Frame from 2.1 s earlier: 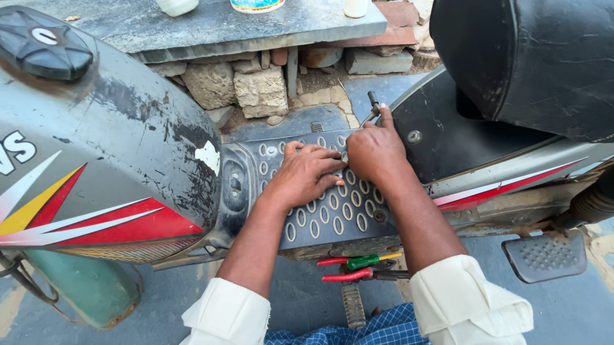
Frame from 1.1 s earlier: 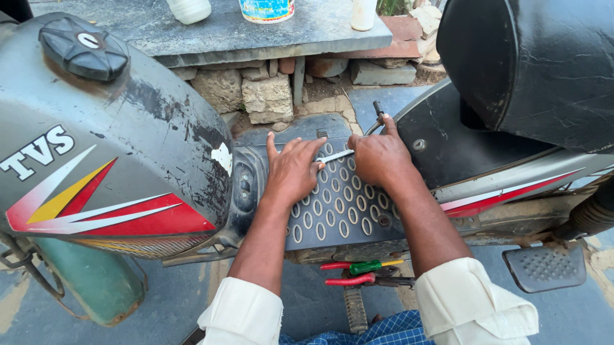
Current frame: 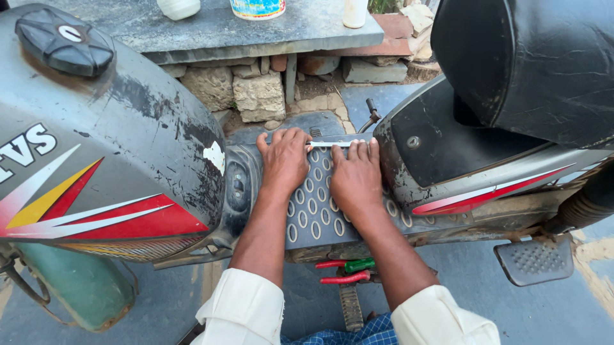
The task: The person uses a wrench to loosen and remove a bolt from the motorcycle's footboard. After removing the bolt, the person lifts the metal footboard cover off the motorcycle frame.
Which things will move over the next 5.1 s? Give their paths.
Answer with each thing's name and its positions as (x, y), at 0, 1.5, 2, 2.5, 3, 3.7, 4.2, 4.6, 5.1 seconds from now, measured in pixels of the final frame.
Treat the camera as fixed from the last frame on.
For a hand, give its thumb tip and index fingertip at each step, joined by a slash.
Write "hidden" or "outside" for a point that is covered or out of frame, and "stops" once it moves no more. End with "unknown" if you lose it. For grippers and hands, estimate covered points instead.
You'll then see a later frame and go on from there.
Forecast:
silver open-ended wrench: (334, 145) (313, 164) (301, 181) (299, 181) (300, 180) (299, 180) (301, 179) (301, 178) (303, 174)
left hand: (308, 146)/(308, 140) (300, 175)/(300, 170) (265, 178)/(274, 164) (267, 164)/(275, 158) (262, 155)/(267, 154) (275, 158)/(270, 158) (272, 162)/(271, 159) (270, 173)/(273, 156) (294, 204)/(290, 198)
right hand: (335, 162)/(338, 144) (334, 166)/(336, 156) (325, 175)/(324, 167) (326, 174)/(325, 167) (332, 174)/(327, 164) stops

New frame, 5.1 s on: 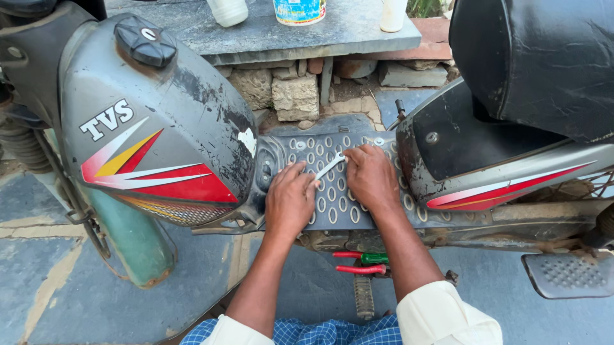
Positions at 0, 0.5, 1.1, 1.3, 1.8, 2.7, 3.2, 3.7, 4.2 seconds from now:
silver open-ended wrench: (329, 167) (321, 173) (319, 182) (323, 189) (315, 181) (330, 177) stops
long brown metal cover panel: (206, 321) (206, 321) (206, 321) (206, 321) (206, 321) (179, 330) (166, 311) (191, 305) (287, 303)
left hand: (315, 183)/(312, 178) (311, 177)/(308, 170) (320, 186)/(317, 181) (326, 189)/(323, 184) (211, 254)/(212, 247) (165, 335)/(174, 322) (148, 308)/(154, 298) (171, 290)/(184, 286) (250, 283)/(266, 276)
right hand: (352, 160)/(346, 154) (347, 163)/(346, 156) (339, 173)/(331, 163) (337, 177)/(332, 168) (333, 170)/(334, 166) (263, 292)/(262, 287) (257, 273)/(267, 256) (317, 258)/(302, 260) (403, 292)/(377, 275)

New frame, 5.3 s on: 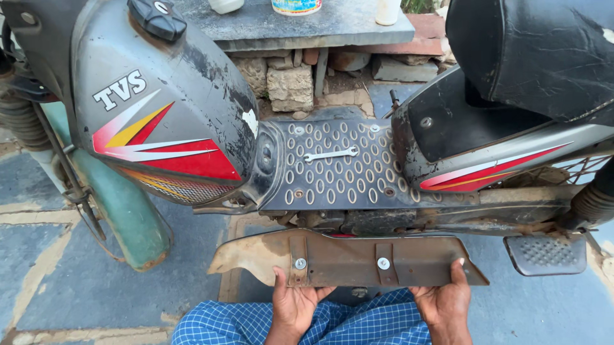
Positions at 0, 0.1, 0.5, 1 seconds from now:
long brown metal cover panel: (345, 261) (344, 260) (337, 248) (338, 241)
left hand: (274, 270)/(308, 254) (273, 266)/(309, 252) (263, 261)/(301, 241) (263, 250)/(303, 232)
right hand: (461, 261)/(431, 249) (457, 258)/(430, 248) (400, 259)/(404, 251) (383, 238)/(382, 236)

